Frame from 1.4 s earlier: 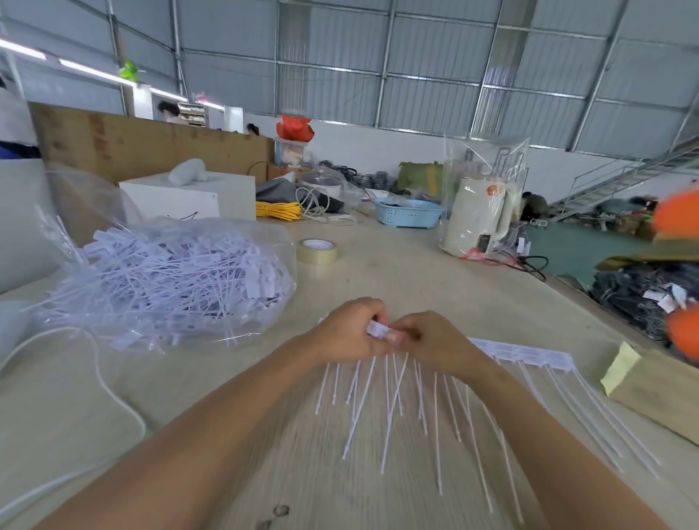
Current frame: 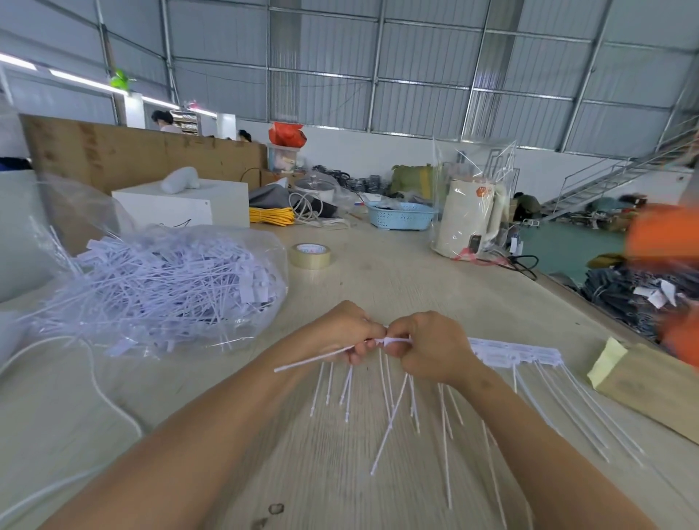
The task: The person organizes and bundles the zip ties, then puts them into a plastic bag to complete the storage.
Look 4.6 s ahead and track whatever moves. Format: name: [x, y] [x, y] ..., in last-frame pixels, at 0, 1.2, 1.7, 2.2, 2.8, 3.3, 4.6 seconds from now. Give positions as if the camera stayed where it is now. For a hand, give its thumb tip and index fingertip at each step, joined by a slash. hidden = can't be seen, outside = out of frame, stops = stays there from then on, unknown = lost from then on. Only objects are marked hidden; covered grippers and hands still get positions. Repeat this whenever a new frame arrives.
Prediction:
strip of white zip ties: [400, 342] [429, 366] [416, 380] [414, 394] [424, 378] [430, 370] [396, 357]
white zip tie with tag: [355, 348] [364, 341] [372, 306] [369, 312] [376, 298] [358, 302] hidden
left hand: [384, 340]/[377, 341] [393, 305]/[389, 320] [398, 302]/[387, 319] [387, 322]/[374, 331] [399, 299]/[385, 315] [361, 252]/[374, 291] [214, 308]/[199, 306]
right hand: [389, 337]/[387, 343] [384, 332]/[400, 343] [388, 322]/[387, 346] [377, 335]/[379, 345] [391, 323]/[397, 345] [391, 315]/[398, 340] [382, 340]/[366, 331]

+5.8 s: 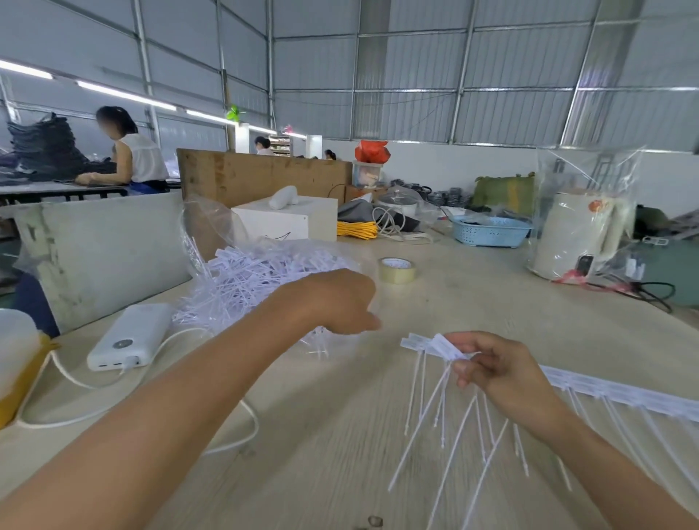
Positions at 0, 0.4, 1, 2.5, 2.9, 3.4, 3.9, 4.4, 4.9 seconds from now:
strip of white zip ties: [459, 366] [489, 366] [486, 363] [491, 341] [494, 349] [483, 354] [490, 354] [479, 340] [467, 340]
white zip tie with tag: hidden hidden [454, 359] [464, 341] [468, 332] [460, 327] [462, 328] [353, 276] hidden
left hand: [379, 313]/[352, 316] [488, 321]/[463, 324] [475, 327]/[473, 350] [462, 295]/[478, 340] [497, 337]/[485, 352] [486, 328]/[476, 348] [492, 327]/[475, 353] [368, 283]/[347, 295] [328, 283]/[336, 261]
right hand: [455, 362]/[442, 342] [487, 366]/[483, 339] [469, 365]/[480, 385] [486, 339]/[472, 326] [471, 357]/[483, 322] [475, 349]/[482, 373] [478, 348]/[487, 371] [479, 344]/[501, 374] [469, 347]/[489, 379]

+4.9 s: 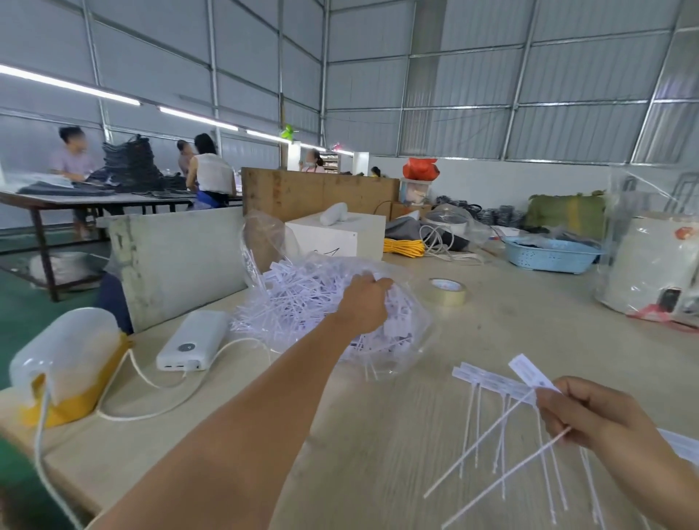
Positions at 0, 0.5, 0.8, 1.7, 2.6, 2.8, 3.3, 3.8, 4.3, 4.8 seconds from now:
strip of white zip ties: [535, 380] [531, 385] [562, 406] [565, 410] [582, 380] [600, 383] [516, 306] hidden hidden hidden
left hand: [379, 303]/[387, 280] [412, 327]/[404, 329] [588, 360]/[544, 373] [551, 378]/[536, 398] [569, 337]/[596, 390] [588, 345]/[605, 391] [481, 331]/[491, 326] [306, 322]/[323, 324] [352, 305]/[365, 292] [424, 360]/[411, 365]
right hand: [537, 388]/[563, 429] [531, 392]/[554, 426] [564, 390]/[574, 418] [548, 403]/[541, 413] [563, 372]/[559, 376] [570, 367]/[572, 371] [492, 295]/[502, 288] [402, 316]/[405, 294] [418, 320]/[412, 273] [505, 363]/[507, 345]

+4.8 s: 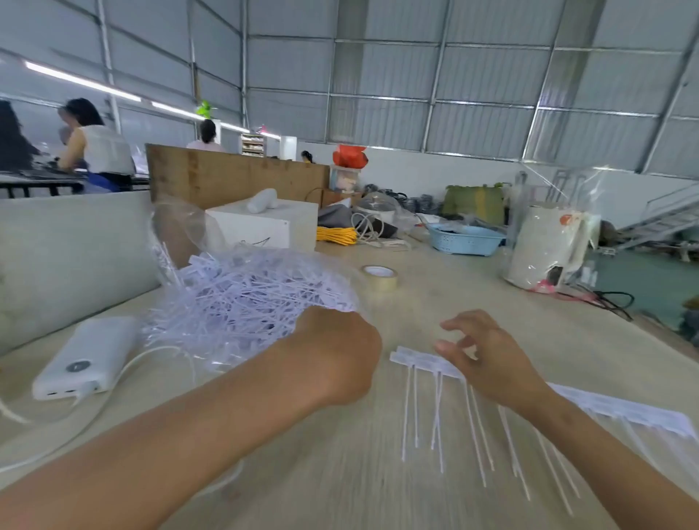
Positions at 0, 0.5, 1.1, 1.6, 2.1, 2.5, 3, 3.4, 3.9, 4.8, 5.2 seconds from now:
strip of white zip ties: [557, 394] [498, 398] [499, 392] [537, 372] [523, 388] [583, 400] [573, 415] [605, 441] [598, 437] [565, 420] [579, 422]
white zip tie with tag: hidden hidden hidden hidden hidden hidden hidden [416, 347] [412, 347] [400, 368] [395, 347]
left hand: [363, 351]/[350, 357] [439, 371]/[429, 368] [426, 389]/[415, 372] [447, 356]/[429, 348] [405, 361]/[417, 345] [422, 348]/[435, 335] [426, 346]/[418, 358] [438, 336]/[438, 373] [431, 335]/[440, 375] [417, 369]/[407, 368] [421, 345]/[396, 349]
right hand: [436, 343]/[437, 326] [433, 433]/[448, 432] [545, 403]/[537, 393] [586, 383]/[573, 373] [586, 404]/[568, 388] [443, 344]/[435, 335] [422, 360]/[429, 362] [429, 359]/[431, 372] [428, 357]/[424, 370] [414, 370]/[416, 388] [425, 370]/[432, 384]

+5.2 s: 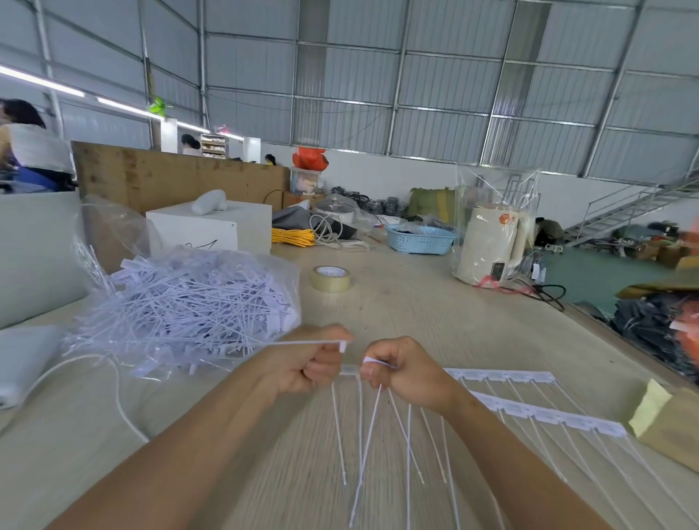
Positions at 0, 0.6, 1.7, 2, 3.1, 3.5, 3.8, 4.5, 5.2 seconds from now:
strip of white zip ties: [491, 403] [522, 429] [512, 419] [496, 407] [377, 352] [380, 357] [374, 356] [507, 418] [496, 408]
white zip tie with tag: [328, 343] [345, 337] [348, 336] [346, 337] [207, 297] hidden hidden hidden hidden
left hand: [355, 340]/[326, 344] [354, 348]/[354, 364] [372, 326]/[368, 352] [367, 328]/[359, 349] [205, 309]/[210, 300] [243, 282]/[245, 273] [251, 305]/[251, 280] [381, 336]/[373, 371] [371, 341]/[365, 362]
right hand: [361, 364]/[364, 378] [369, 359]/[362, 361] [366, 350]/[374, 366] [365, 355]/[365, 365] [344, 351]/[359, 368] [353, 359]/[369, 374] [352, 355]/[362, 373] [373, 368]/[364, 340] [372, 363]/[368, 370]

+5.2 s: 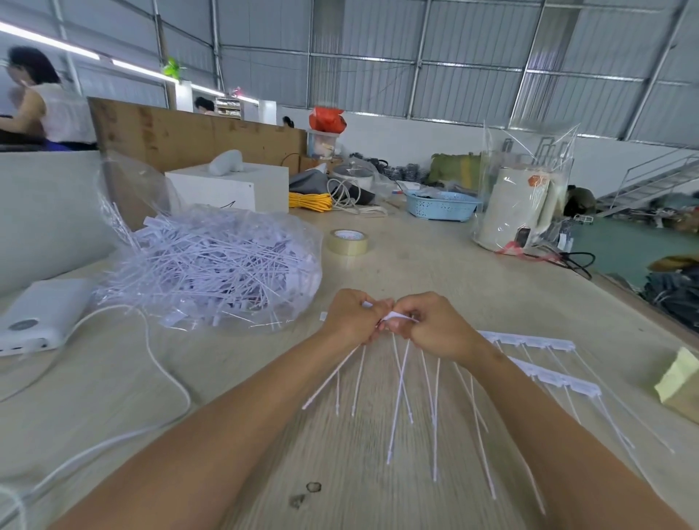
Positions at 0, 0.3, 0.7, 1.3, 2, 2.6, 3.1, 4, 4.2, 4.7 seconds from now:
strip of white zip ties: [516, 366] [482, 338] [491, 341] [511, 358] [505, 355] [524, 365] [522, 360] [530, 338] [458, 333] [470, 353]
white zip tie with tag: [352, 354] [344, 355] [328, 341] hidden hidden hidden hidden hidden hidden hidden
white zip tie with tag: hidden hidden hidden hidden hidden hidden [378, 318] [350, 294] [367, 289] [370, 264]
left hand: [389, 299]/[383, 319] [388, 316]/[378, 328] [388, 330]/[370, 328] [236, 262]/[246, 264] [268, 276]/[273, 258] [399, 315]/[393, 335] [387, 298]/[389, 315] [370, 303]/[359, 315] [376, 292]/[382, 295] [355, 287]/[367, 285]
right hand: [390, 320]/[386, 327] [391, 326]/[389, 334] [384, 335]/[388, 343] [379, 317]/[384, 331] [376, 318]/[376, 328] [401, 334]/[387, 319] [392, 318]/[396, 331] [402, 327]/[408, 337] [413, 295]/[411, 303] [410, 326]/[398, 307]

